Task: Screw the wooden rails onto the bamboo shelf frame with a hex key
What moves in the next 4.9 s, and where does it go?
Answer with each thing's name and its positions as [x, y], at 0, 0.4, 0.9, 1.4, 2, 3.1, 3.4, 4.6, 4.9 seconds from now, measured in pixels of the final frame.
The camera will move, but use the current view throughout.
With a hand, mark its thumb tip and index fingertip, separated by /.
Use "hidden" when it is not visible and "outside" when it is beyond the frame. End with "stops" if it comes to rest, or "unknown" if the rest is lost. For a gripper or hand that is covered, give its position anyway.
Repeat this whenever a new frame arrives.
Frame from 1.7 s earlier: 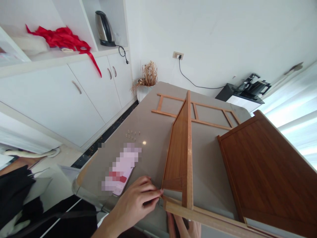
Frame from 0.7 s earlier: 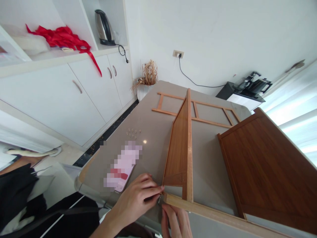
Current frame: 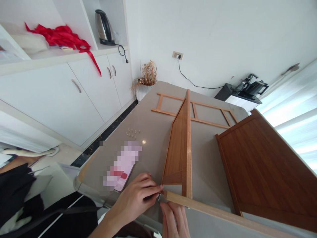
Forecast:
small metal hex key: [159, 198] [160, 198] [160, 199] [160, 200] [161, 202] stops
right hand: [167, 213]/[161, 205] [169, 215]/[159, 202] [171, 212]/[166, 204] [170, 209]/[169, 203] [169, 209]/[166, 204] [167, 213]/[160, 208] [167, 212]/[158, 205] [168, 213]/[167, 206] [168, 212]/[167, 203]

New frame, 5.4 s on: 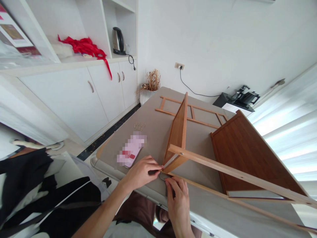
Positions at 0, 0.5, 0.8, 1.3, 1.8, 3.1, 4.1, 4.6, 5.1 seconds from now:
right hand: [169, 182]/[165, 181] [169, 186]/[166, 183] [168, 184]/[164, 180] [165, 183]/[162, 177] [165, 182]/[162, 176] [170, 185]/[166, 183] [170, 185]/[164, 180] [164, 182]/[160, 177] [168, 181]/[165, 177]

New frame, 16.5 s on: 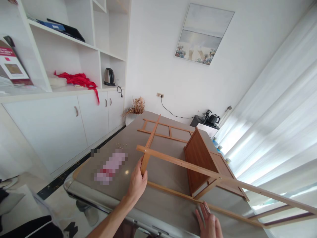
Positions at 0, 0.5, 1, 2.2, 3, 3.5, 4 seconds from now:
small metal hex key: hidden [188, 202] [185, 202] [186, 200] [179, 201] [178, 196] [177, 192]
loose bamboo shelf panel: [226, 173] [226, 173] [226, 173] [226, 173] [226, 173] [226, 173] [218, 161]
left hand: [143, 170]/[143, 157] [138, 165]/[138, 160] [139, 159]/[138, 156] [147, 178]/[137, 166] [175, 195]/[172, 196] unknown

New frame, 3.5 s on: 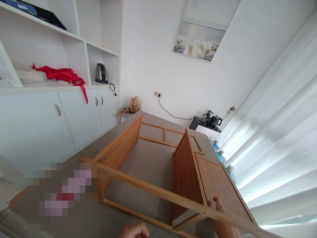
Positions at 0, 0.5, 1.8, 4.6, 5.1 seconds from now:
small metal hex key: outside [159, 237] hidden hidden hidden
bamboo shelf frame with rails and two panels: [176, 199] [176, 199] [187, 197] [175, 177] [175, 177]
loose bamboo shelf panel: [220, 188] [221, 180] [228, 173] hidden hidden

